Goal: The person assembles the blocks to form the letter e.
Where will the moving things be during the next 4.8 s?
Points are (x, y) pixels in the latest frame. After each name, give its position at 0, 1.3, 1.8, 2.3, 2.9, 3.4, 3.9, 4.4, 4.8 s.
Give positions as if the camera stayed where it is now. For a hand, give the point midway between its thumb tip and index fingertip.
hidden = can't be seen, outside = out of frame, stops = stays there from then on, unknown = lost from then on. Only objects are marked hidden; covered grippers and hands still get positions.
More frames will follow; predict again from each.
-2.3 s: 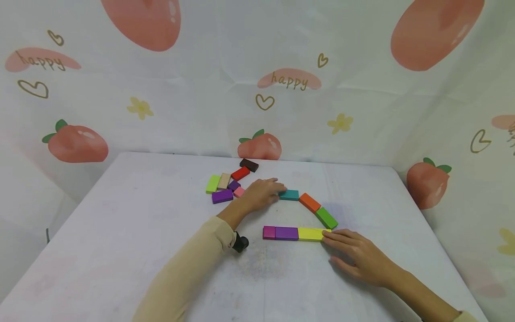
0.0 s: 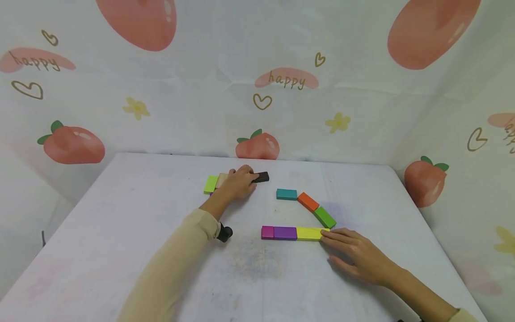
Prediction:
dark brown block: (259, 177) (261, 195) (265, 200) stops
left hand: (255, 180) (257, 200) (260, 206) (262, 208) (263, 208) (263, 208) (263, 207) (246, 191) (227, 194)

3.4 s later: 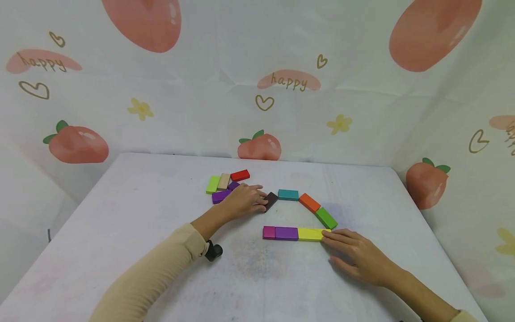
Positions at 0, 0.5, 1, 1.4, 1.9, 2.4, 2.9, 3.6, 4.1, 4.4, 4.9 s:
long purple block: (220, 197) (220, 197) (220, 197) (220, 197) (223, 197) (225, 204) (227, 207) (240, 218) (247, 219) (251, 221) (257, 221)
left hand: (265, 208) (265, 207) (248, 192) (229, 194) (217, 199) (221, 205) (225, 213) (236, 224) (242, 226) (247, 226) (252, 227)

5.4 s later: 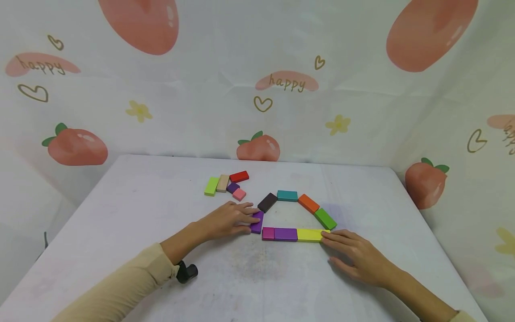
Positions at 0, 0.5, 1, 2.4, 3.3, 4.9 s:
lime green block: (211, 186) (211, 186) (211, 186) hidden (210, 185) (244, 241)

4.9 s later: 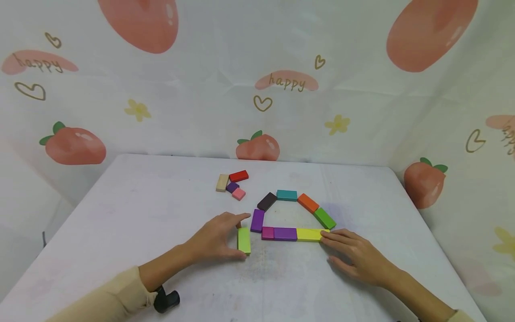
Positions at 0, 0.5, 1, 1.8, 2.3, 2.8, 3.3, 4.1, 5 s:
lime green block: (244, 241) (249, 245) (250, 245) (257, 246) (258, 246) (260, 244) stops
left hand: (246, 238) (248, 247) (245, 250) (252, 251) (254, 250) (254, 249) (254, 248) (234, 197) (219, 179)

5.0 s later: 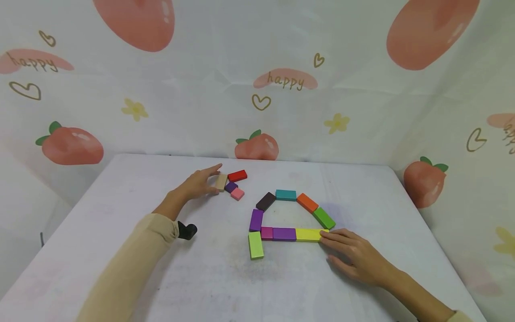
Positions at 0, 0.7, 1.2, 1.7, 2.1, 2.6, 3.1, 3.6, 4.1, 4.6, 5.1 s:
beige wooden block: (220, 182) (219, 184) (227, 193) (246, 217) (256, 238) (264, 263) (264, 275) (263, 278) (265, 278) stops
left hand: (217, 179) (215, 179) (224, 190) (245, 216) (257, 239) (265, 267) (264, 284) (262, 284) (261, 280) stops

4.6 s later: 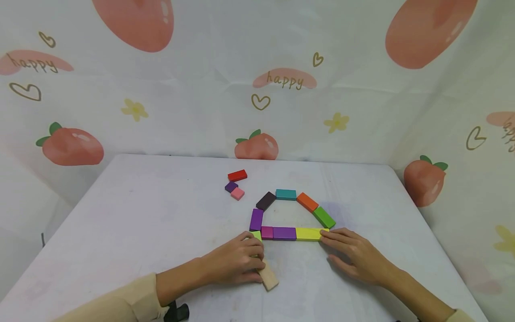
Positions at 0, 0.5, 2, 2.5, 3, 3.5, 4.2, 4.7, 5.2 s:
left hand: (262, 280) (263, 279) (264, 273) (250, 215) (230, 185) (228, 177) (230, 174) stops

